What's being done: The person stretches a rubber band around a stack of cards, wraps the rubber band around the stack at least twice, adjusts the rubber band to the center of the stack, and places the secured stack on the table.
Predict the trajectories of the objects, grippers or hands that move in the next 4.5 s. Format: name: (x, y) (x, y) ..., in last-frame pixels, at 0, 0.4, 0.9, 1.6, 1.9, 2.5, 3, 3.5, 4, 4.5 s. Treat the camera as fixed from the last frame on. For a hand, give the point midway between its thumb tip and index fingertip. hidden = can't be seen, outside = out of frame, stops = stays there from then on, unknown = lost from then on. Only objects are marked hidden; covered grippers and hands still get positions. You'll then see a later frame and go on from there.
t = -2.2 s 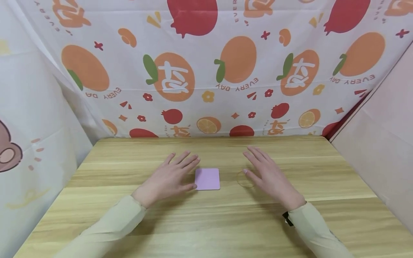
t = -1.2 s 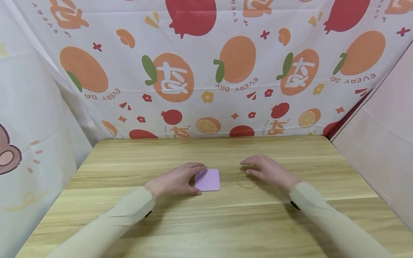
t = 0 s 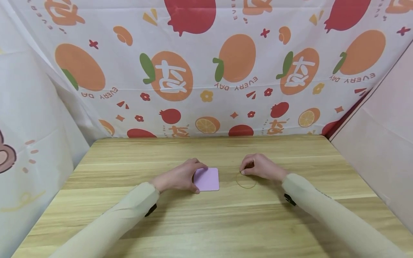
stack of pink cards: (206, 179) (206, 179) (206, 179) (206, 177) (206, 178) (206, 176) (208, 176) (208, 174) stops
tan rubber band: (246, 179) (246, 180) (245, 180) (245, 180) (245, 180) (248, 179) (253, 174) (248, 168) (242, 165) (237, 165)
left hand: (193, 181) (192, 181) (190, 183) (189, 179) (189, 179) (191, 176) (192, 176) (192, 172) stops
right hand: (230, 173) (230, 173) (230, 174) (232, 175) (232, 173) (235, 170) (237, 166) (235, 164) (230, 162) (224, 162)

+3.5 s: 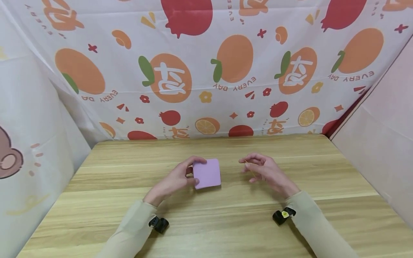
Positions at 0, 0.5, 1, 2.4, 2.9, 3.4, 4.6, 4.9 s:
stack of pink cards: (207, 174) (208, 171) (209, 172) (213, 173) (216, 171) (217, 174) (203, 153) (196, 153)
tan rubber band: (247, 168) (241, 165) (236, 164) (223, 166) (226, 165) (225, 168) (211, 155) (208, 162)
left hand: (192, 173) (193, 170) (193, 170) (196, 168) (198, 178) (198, 180) (186, 159) (182, 159)
right hand: (234, 164) (229, 162) (223, 162) (210, 165) (213, 164) (212, 167) (205, 178) (203, 189)

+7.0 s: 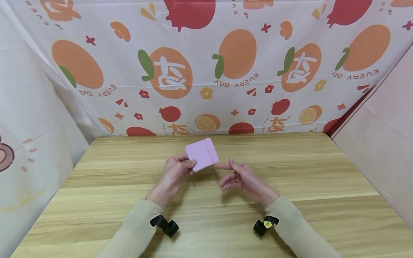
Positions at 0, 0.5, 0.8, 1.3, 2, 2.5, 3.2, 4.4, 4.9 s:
stack of pink cards: (202, 155) (210, 158) (210, 162) (211, 172) (216, 172) (215, 167) (199, 155) (210, 168) (216, 175)
tan rubber band: (213, 161) (218, 163) (219, 170) (226, 179) (226, 177) (224, 169) (206, 154) (216, 168) (223, 175)
left hand: (186, 161) (191, 164) (192, 167) (188, 176) (195, 174) (194, 171) (180, 163) (191, 176) (197, 182)

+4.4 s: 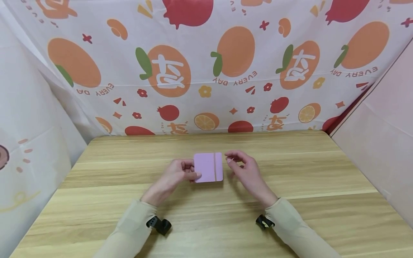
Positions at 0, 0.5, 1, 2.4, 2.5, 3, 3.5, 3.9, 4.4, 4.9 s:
stack of pink cards: (208, 167) (214, 174) (217, 175) (216, 180) (216, 180) (216, 181) (216, 183) (215, 184) (215, 175) (208, 165)
tan rubber band: (215, 167) (221, 174) (223, 175) (223, 181) (223, 181) (223, 183) (222, 184) (222, 186) (222, 175) (214, 164)
left hand: (189, 175) (196, 181) (197, 180) (198, 181) (197, 181) (197, 182) (197, 183) (197, 184) (196, 177) (188, 167)
right hand: (216, 157) (214, 159) (214, 162) (212, 166) (212, 167) (212, 169) (211, 171) (210, 172) (213, 159) (209, 172)

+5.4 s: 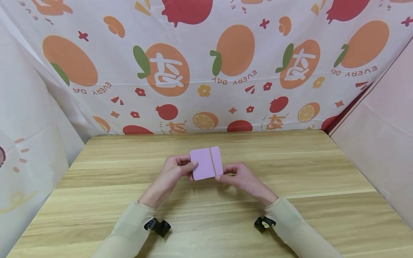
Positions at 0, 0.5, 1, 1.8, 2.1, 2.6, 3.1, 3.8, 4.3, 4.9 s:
stack of pink cards: (206, 163) (208, 164) (210, 164) (210, 166) (211, 167) (214, 171) (218, 176) (220, 181) (222, 181) (218, 176)
tan rubber band: (213, 162) (214, 162) (215, 164) (214, 164) (215, 165) (219, 171) (222, 176) (224, 182) (225, 182) (221, 176)
left hand: (187, 166) (188, 167) (190, 167) (190, 168) (192, 169) (194, 173) (198, 178) (201, 183) (202, 182) (198, 178)
right hand: (206, 179) (205, 179) (204, 181) (203, 181) (204, 173) (210, 161) (212, 160) (212, 166) (210, 165) (211, 161)

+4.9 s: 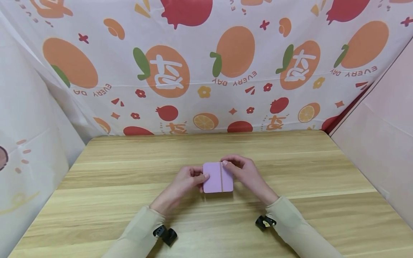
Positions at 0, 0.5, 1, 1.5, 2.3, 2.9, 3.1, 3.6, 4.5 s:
stack of pink cards: (218, 177) (212, 171) (210, 169) (211, 168) (209, 166) (209, 167) (209, 167) (210, 167) (212, 169)
tan rubber band: (221, 177) (216, 171) (214, 169) (213, 167) (212, 165) (212, 166) (212, 166) (213, 166) (215, 169)
left hand: (199, 179) (194, 173) (191, 171) (191, 170) (189, 168) (190, 169) (190, 169) (191, 170) (193, 172)
right hand: (211, 162) (207, 172) (205, 181) (205, 182) (202, 182) (202, 183) (202, 183) (200, 183) (209, 167)

